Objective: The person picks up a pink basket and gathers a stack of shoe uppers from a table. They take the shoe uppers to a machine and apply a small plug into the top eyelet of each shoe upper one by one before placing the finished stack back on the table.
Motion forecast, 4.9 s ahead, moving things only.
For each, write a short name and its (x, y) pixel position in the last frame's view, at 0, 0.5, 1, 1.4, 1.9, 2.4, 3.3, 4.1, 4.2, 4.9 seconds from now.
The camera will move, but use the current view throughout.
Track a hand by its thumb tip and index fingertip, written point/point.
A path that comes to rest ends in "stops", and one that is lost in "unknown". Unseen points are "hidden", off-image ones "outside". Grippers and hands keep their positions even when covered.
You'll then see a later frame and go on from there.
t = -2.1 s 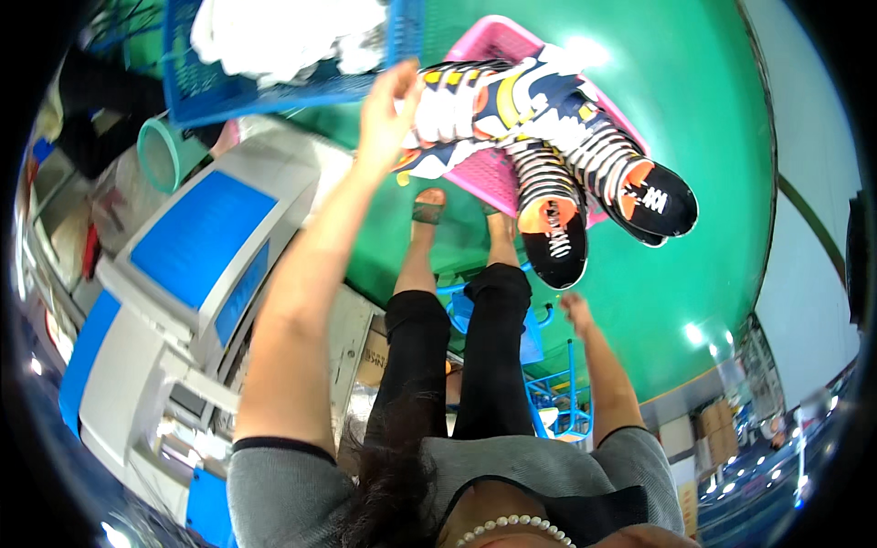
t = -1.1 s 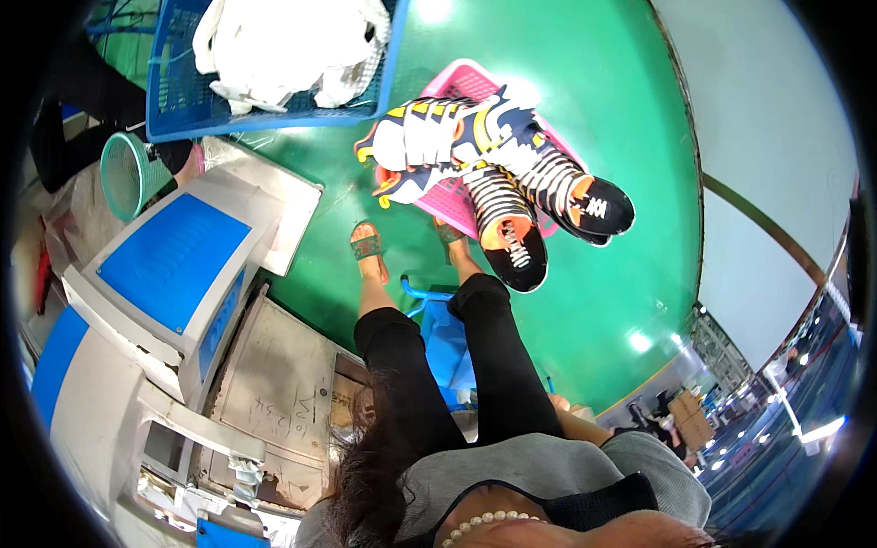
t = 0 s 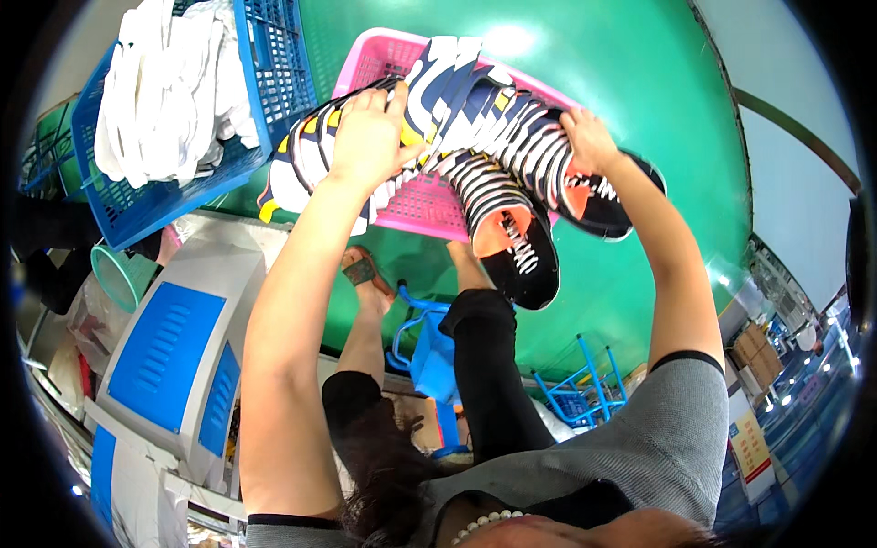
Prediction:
stack of black, navy and white shoe uppers: (510, 130) (511, 155) (641, 286) (580, 515) outside (501, 510) (424, 467) (440, 468) (428, 461) (456, 477)
left hand: (417, 147)/(400, 86) (455, 162)/(450, 98) (550, 422)/(582, 378) outside unknown
right hand: (570, 154)/(563, 122) (565, 174)/(559, 159) (687, 362)/(692, 343) (607, 547)/outside outside outside (414, 534)/(410, 527) (434, 539)/(429, 532) (440, 537)/(432, 530) (471, 544)/outside

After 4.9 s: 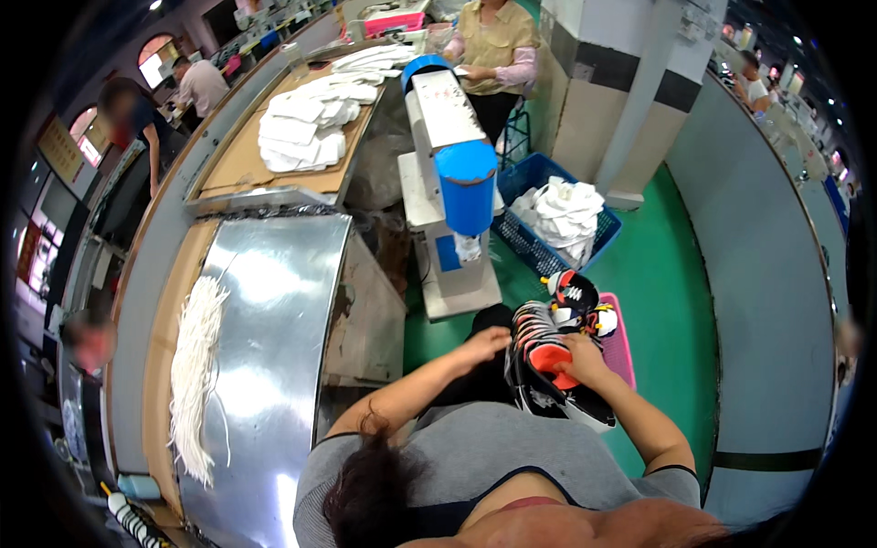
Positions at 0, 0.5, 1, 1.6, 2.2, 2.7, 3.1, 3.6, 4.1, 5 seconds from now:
small bunch of laced shoe uppers: hidden (606, 343) (482, 315) (428, 287) (434, 265) (458, 249) (457, 270) (436, 262) (451, 239) (409, 242)
left hand: (512, 338)/(510, 332) (491, 289)/(503, 287) (481, 324)/(510, 318) (436, 276)/(445, 276) (439, 243)/(440, 249) (452, 217)/(457, 219) (433, 263)/(435, 270) (448, 247)/(445, 244) (448, 217)/(451, 216) (449, 238)/(438, 227)
right hand: (555, 369)/(561, 341) (574, 335)/(571, 328) (515, 285)/(534, 247) (474, 271)/(477, 260) (452, 253)/(459, 244) (479, 217)/(477, 222) (518, 224)/(511, 235) (486, 244)/(490, 238) (479, 217)/(479, 222) (473, 229)/(474, 230)

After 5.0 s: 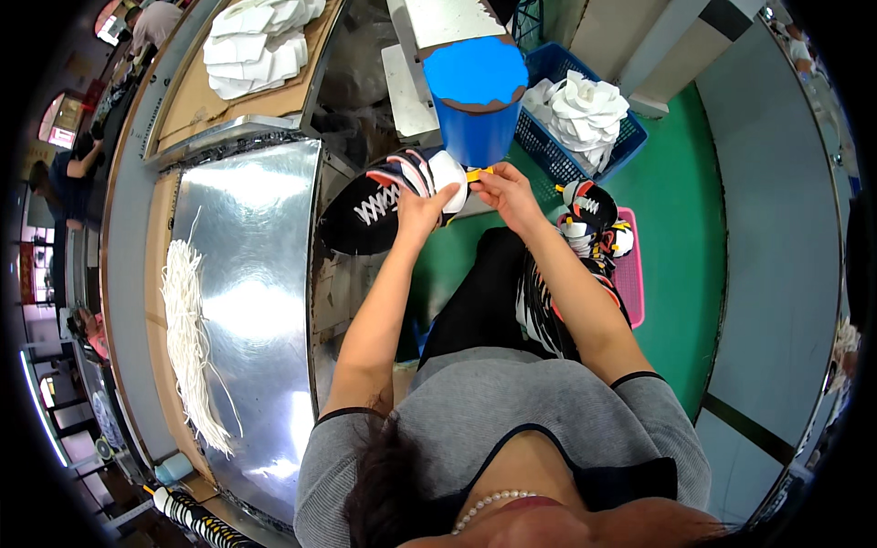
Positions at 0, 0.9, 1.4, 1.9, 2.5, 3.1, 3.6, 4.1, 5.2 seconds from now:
small bunch of laced shoe uppers: (397, 199) (209, 236) (221, 212) stops
small bunch of laced shoe uppers: hidden hidden (609, 256) (445, 232) (464, 212) (457, 247) (403, 163) (401, 253) (204, 242)
left hand: (452, 188)/(436, 170) (222, 176)/(216, 177) (305, 223)/(306, 207) (455, 216)/(469, 217) (479, 175)/(481, 177) (455, 229)/(462, 225) (448, 146)/(444, 136) (390, 233)/(403, 218) (445, 289)/(466, 266)
right hand: (483, 175)/(485, 173) (587, 307)/(592, 277) (642, 232)/(667, 211) (493, 218)/(503, 198) (506, 181)/(504, 186) (527, 185)/(522, 185) (484, 149)/(486, 155) (563, 276)/(562, 246) (526, 231)/(562, 195)

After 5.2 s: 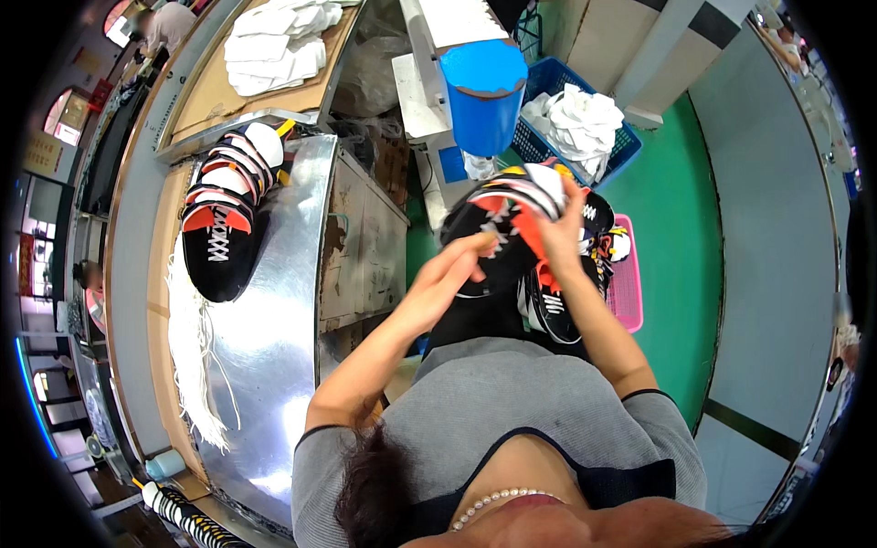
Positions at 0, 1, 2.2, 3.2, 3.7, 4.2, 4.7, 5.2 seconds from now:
small bunch of laced shoe uppers: (504, 222) (483, 185) (449, 174) (210, 249) (225, 214) stops
small bunch of laced shoe uppers: hidden hidden hidden (590, 246) (475, 214) (447, 184) (491, 176) (452, 202)
left hand: (460, 249)/(478, 235) (463, 147)/(469, 149) (440, 142)/(453, 147) (216, 199)/(215, 202) (476, 191)/(498, 196) (459, 173)/(456, 171) (460, 139)/(469, 141) (472, 194)/(473, 195)
right hand: (531, 211)/(564, 178) (494, 152)/(496, 159) (517, 146)/(511, 152) (623, 227)/(630, 194) (493, 223)/(533, 177) (485, 182)/(489, 174) (500, 140)/(501, 145) (502, 171)/(499, 173)

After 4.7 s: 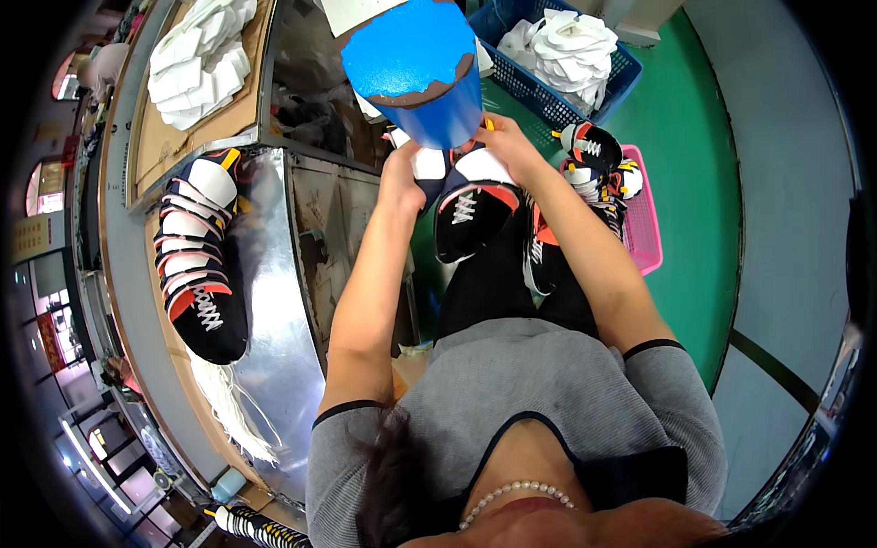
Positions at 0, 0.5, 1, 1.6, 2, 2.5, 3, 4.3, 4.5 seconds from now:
small bunch of laced shoe uppers: (459, 192) (413, 244) (421, 173) (281, 350) (221, 342) stops
small bunch of laced shoe uppers: hidden hidden hidden hidden (578, 240) (460, 219) (441, 212) (404, 216) (395, 180)
left hand: (418, 140)/(432, 135) (439, 222)/(445, 213) (419, 145)/(428, 138) (288, 368)/(265, 333) (200, 305)/(203, 306) (450, 283)/(456, 245) (420, 193)/(444, 194) (442, 200)/(433, 185) (439, 168)/(431, 154)
right hand: (466, 133)/(469, 138) (473, 179)/(471, 178) (467, 123)/(465, 132) (567, 206)/(561, 192) (592, 215)/(598, 182) (489, 211)/(520, 161) (510, 169)/(508, 155) (474, 169)/(475, 175) (471, 142)/(473, 144)

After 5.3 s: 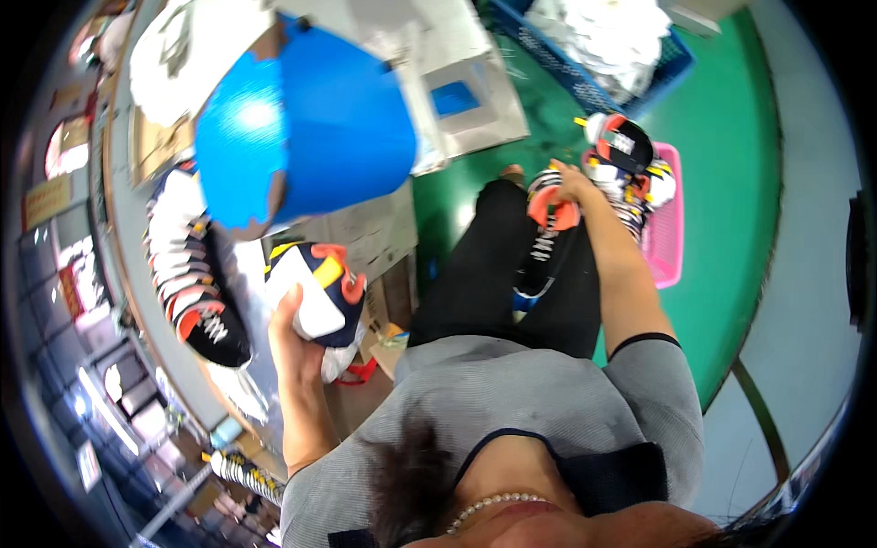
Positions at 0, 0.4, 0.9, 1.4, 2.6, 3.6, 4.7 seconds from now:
stack of black, navy and white shoe uppers: (548, 233) (593, 216) (494, 310) (445, 318) (453, 231) (372, 227) (312, 254)
small bunch of laced shoe uppers: (315, 292) (260, 388) (216, 353) (205, 345) stops
left hand: (295, 283)/(315, 250) (218, 370)/(220, 364) (216, 333)/(209, 325) (444, 289)/(473, 261) (329, 191)/(347, 180) (370, 206)/(365, 185) (360, 235)/(345, 210)
right hand: (555, 202)/(555, 162) (619, 183)/(627, 153) (559, 255)/(597, 215) (506, 290)/(549, 235) (491, 125)/(491, 137) (412, 179)/(418, 178) (401, 200)/(409, 206)

